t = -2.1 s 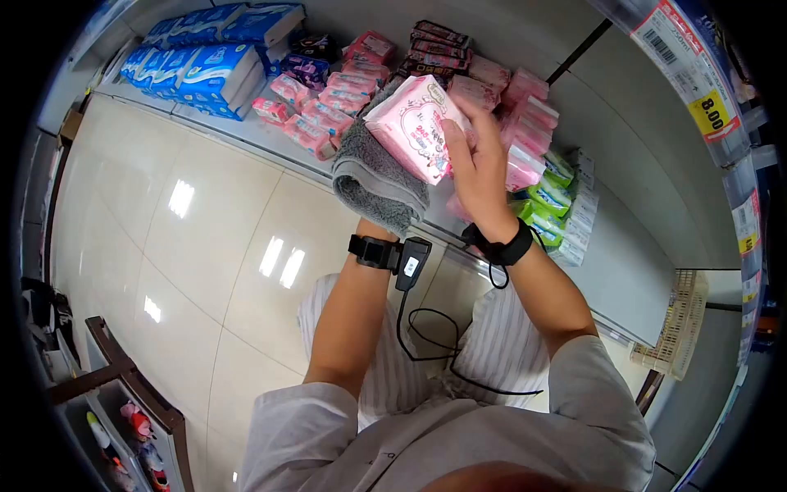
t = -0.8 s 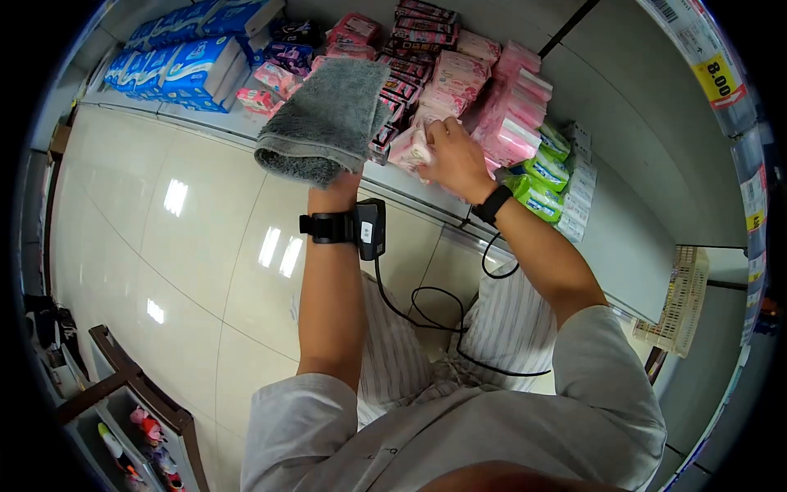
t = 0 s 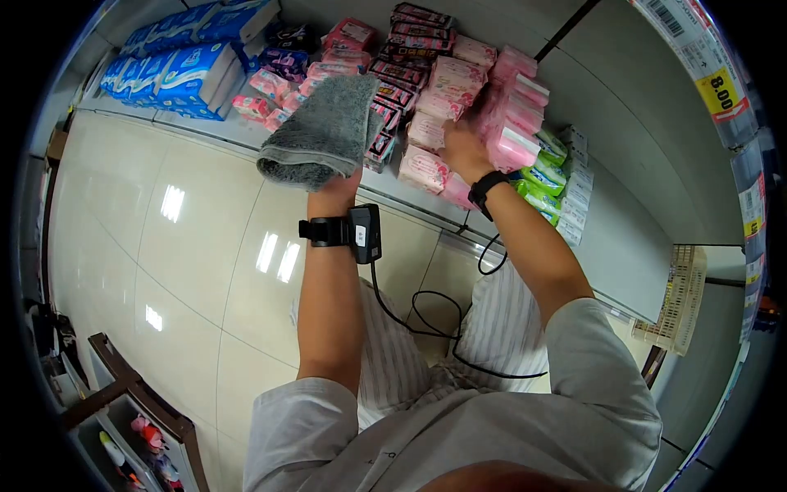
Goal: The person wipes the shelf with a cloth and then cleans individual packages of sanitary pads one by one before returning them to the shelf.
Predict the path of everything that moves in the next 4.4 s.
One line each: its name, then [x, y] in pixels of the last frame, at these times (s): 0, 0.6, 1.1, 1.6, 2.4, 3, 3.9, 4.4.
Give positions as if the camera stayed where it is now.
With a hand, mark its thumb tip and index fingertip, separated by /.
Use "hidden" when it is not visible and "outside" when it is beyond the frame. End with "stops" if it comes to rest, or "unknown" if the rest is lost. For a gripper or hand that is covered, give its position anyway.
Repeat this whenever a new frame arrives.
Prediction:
gray cleaning cloth: [320, 133] [326, 130] [344, 153] [322, 155] [327, 116] [323, 119] [357, 121] [325, 150]
pink sanitary pad pack: [428, 130] [423, 117] [372, 112] [379, 126] [426, 94] [421, 130] [429, 133] hidden
pink sanitary pad pack: [457, 76] [457, 76] [457, 76] [457, 76] hidden hidden [441, 71] [360, 100]
left hand: [361, 152]/[346, 131] [370, 148]/[354, 126] [365, 124]/[382, 105] [342, 122]/[360, 89] [282, 103]/[316, 80] [281, 116]/[309, 86] [313, 101]/[353, 81] [310, 112]/[347, 89]
right hand: [444, 142]/[450, 125] [427, 126]/[445, 100] [389, 147]/[392, 111] [420, 102]/[402, 110] [437, 110]/[457, 75] [433, 136]/[439, 112] [442, 82]/[472, 59] [379, 106]/[385, 78]

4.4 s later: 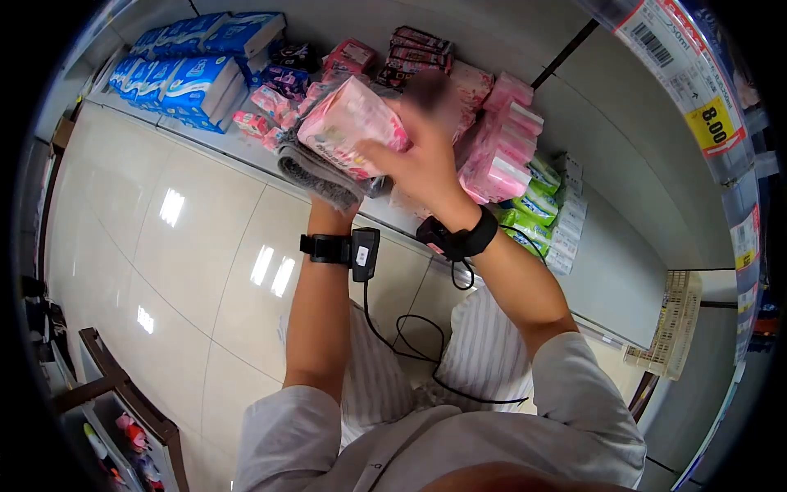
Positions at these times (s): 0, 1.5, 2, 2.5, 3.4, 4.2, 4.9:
gray cleaning cloth: [316, 175] [349, 146] [393, 151] [398, 157] [384, 161] [351, 161] [334, 153]
pink sanitary pad pack: [352, 127] [414, 152] stops
pink sanitary pad pack: hidden hidden hidden hidden hidden [381, 101] [363, 116]
left hand: [303, 136]/[341, 115] [322, 147]/[347, 128] [353, 151]/[383, 143] [370, 152]/[393, 141] [351, 156]/[380, 149] [339, 134]/[374, 121] [314, 122]/[351, 94]
right hand: [366, 136]/[374, 107] [444, 107]/[453, 108] [438, 98]/[422, 112] [447, 106]/[425, 113] [435, 120]/[438, 121] [391, 134]/[392, 94] [378, 163]/[375, 90]

